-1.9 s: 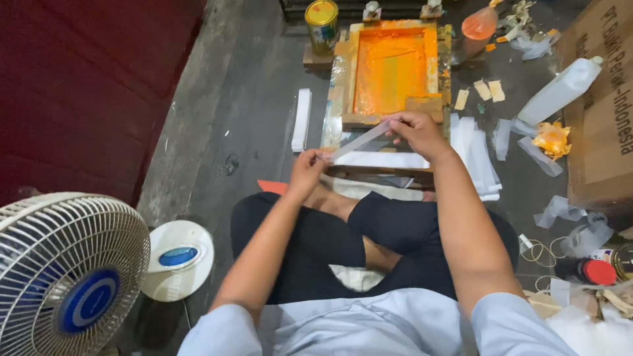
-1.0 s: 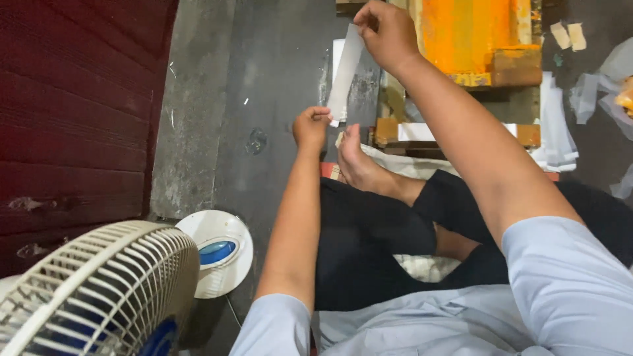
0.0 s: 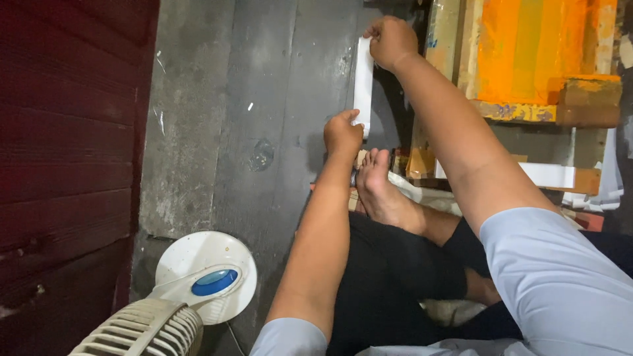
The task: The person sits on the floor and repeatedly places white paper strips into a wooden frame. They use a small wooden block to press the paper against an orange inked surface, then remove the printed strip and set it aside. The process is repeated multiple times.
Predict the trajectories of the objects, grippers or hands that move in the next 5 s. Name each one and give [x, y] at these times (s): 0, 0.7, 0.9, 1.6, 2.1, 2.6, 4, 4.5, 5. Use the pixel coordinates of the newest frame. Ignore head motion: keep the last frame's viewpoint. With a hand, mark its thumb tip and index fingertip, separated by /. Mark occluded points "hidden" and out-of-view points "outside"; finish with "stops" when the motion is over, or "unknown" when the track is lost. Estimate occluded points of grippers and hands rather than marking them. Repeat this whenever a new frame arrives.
translucent white paper strip: [539, 174] [539, 174] [539, 174] [539, 174] [539, 174] [539, 187] [530, 180] [540, 181] [554, 185]
left hand: [358, 126]/[357, 111] [359, 126]/[356, 114] [361, 126]/[356, 115] [360, 113]/[355, 103] [372, 110]/[366, 100] [478, 181]/[483, 160] [461, 178]/[464, 153] [466, 178]/[464, 153] [475, 177]/[472, 154]
right hand: [377, 39]/[366, 37] [375, 49]/[365, 34] [377, 47]/[366, 34] [359, 86]/[347, 82] [581, 138]/[571, 134] [555, 167]/[563, 148] [547, 188]/[553, 164] [559, 186]/[565, 160] [571, 184]/[579, 155]

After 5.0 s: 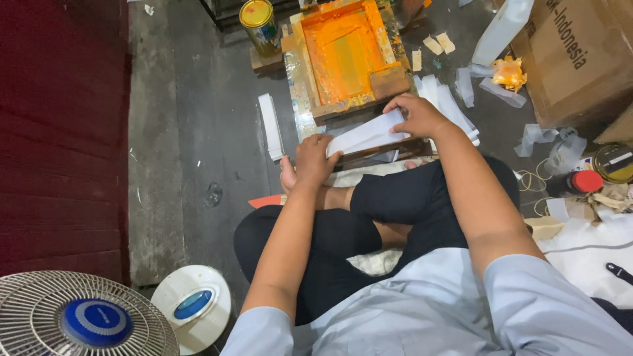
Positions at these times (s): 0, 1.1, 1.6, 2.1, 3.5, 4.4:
translucent white paper strip: [365, 133] [359, 121] [353, 102] [346, 96] [347, 95] [340, 94]
left hand: [340, 151]/[333, 137] [326, 139]/[322, 128] [321, 127]/[315, 115] [314, 120]/[308, 114] [306, 125]/[309, 118] [301, 123]/[305, 117]
right hand: [392, 132]/[386, 113] [393, 116]/[394, 113] [385, 94]/[384, 99] [383, 91]/[379, 85] [392, 92]/[389, 78] [385, 89]/[387, 82]

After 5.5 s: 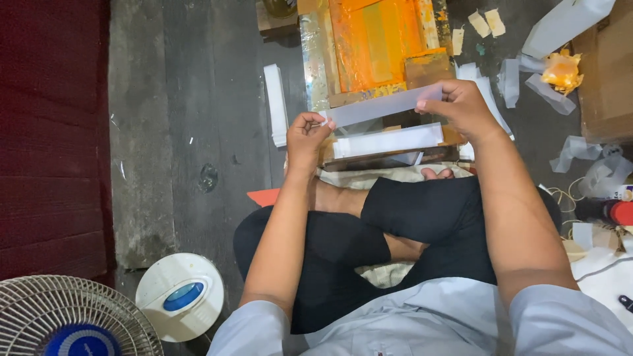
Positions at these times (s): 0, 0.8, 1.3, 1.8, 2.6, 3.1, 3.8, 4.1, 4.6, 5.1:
translucent white paper strip: [381, 107] [404, 110] [381, 105] [365, 105] [355, 104] [367, 100] [377, 104] [379, 104] [391, 100] [408, 103]
left hand: [333, 123]/[323, 118] [356, 138]/[343, 121] [335, 130]/[325, 116] [318, 121]/[310, 112] [326, 118]/[318, 114] [316, 117]/[313, 111] [324, 120]/[330, 115] [332, 125]/[328, 115] [339, 129]/[331, 116] [359, 136]/[350, 126]
right hand: [418, 105]/[417, 97] [367, 126]/[368, 126] [410, 92]/[412, 93] [418, 92]/[418, 86] [409, 99]/[410, 93] [418, 94]/[418, 88] [422, 87]/[428, 83] [424, 87]/[430, 72] [410, 97]/[409, 94] [369, 129]/[369, 127]

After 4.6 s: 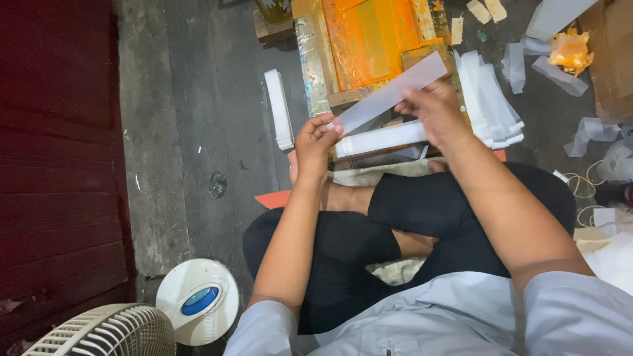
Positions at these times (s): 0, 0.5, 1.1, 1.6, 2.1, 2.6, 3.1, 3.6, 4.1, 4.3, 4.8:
translucent white paper strip: [388, 96] [405, 97] [389, 102] [377, 101] [370, 104] [363, 108] [360, 110] [376, 73] [385, 51] [387, 54] [386, 69]
wooden screen frame with orange ink: [375, 38] [375, 38] [375, 38] [375, 38] [375, 38] [373, 25] [375, 13] outside outside outside outside
small wooden squeegee block: [423, 53] [423, 53] [423, 53] [423, 53] [423, 53] [424, 61] [439, 26] outside outside outside outside
left hand: [339, 128]/[330, 117] [358, 133]/[349, 124] [348, 132]/[339, 125] [334, 130]/[328, 125] [330, 129]/[324, 123] [322, 129]/[316, 122] [323, 132]/[318, 128] [373, 114]/[366, 97] [393, 83]/[380, 70] [397, 91]/[374, 77] [328, 138]/[325, 125]
right hand: [406, 91]/[405, 88] [367, 126]/[367, 124] [408, 83]/[409, 83] [421, 65]/[412, 63] [411, 94]/[398, 47] [419, 81]/[402, 61] [428, 59]/[413, 44] outside outside [433, 4]/outside [425, 34]/[418, 8]

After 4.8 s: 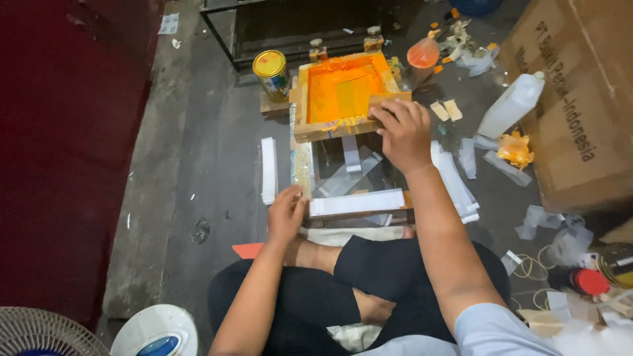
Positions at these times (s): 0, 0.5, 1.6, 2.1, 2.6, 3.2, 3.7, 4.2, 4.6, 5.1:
wooden screen frame with orange ink: [346, 94] [342, 117] stops
small wooden squeegee block: [390, 103] [384, 145] [339, 113] [349, 160] [347, 109] [346, 159] [346, 112] [341, 145] [344, 118] [337, 122]
left hand: [303, 200]/[302, 188] [305, 192]/[303, 181] [303, 185]/[303, 176] [302, 183]/[303, 174] stops
right hand: [380, 129]/[373, 112] [377, 166]/[371, 146] [333, 109]/[339, 121] [350, 163]/[343, 161] [348, 111]/[345, 115] [347, 161]/[341, 162] [342, 113]/[343, 116] [340, 151]/[341, 152] [344, 126]/[340, 118] [340, 129]/[335, 128]

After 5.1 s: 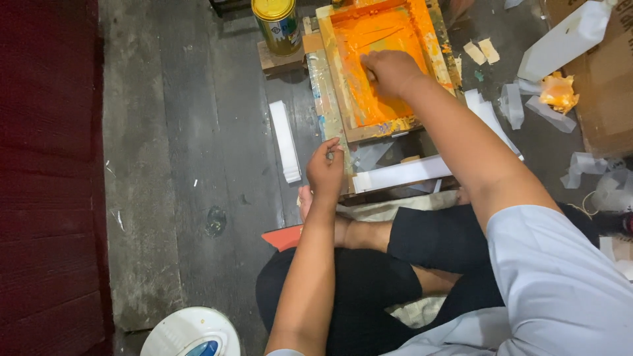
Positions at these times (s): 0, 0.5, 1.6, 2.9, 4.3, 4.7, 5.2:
small wooden squeegee block: [386, 71] [404, 116] [404, 118] [392, 65] [450, 93] stops
left hand: [338, 149]/[338, 140] [338, 149]/[337, 140] [337, 149]/[337, 140] [336, 149]/[337, 140] [367, 163]/[344, 149] [394, 168]/[349, 159] [401, 173]/[353, 166]
right hand: [380, 80]/[376, 79] [399, 117]/[386, 115] [394, 124]/[383, 119] [389, 71]/[375, 69] [448, 107]/[436, 87] [432, 122]/[425, 92] [430, 123]/[419, 98]

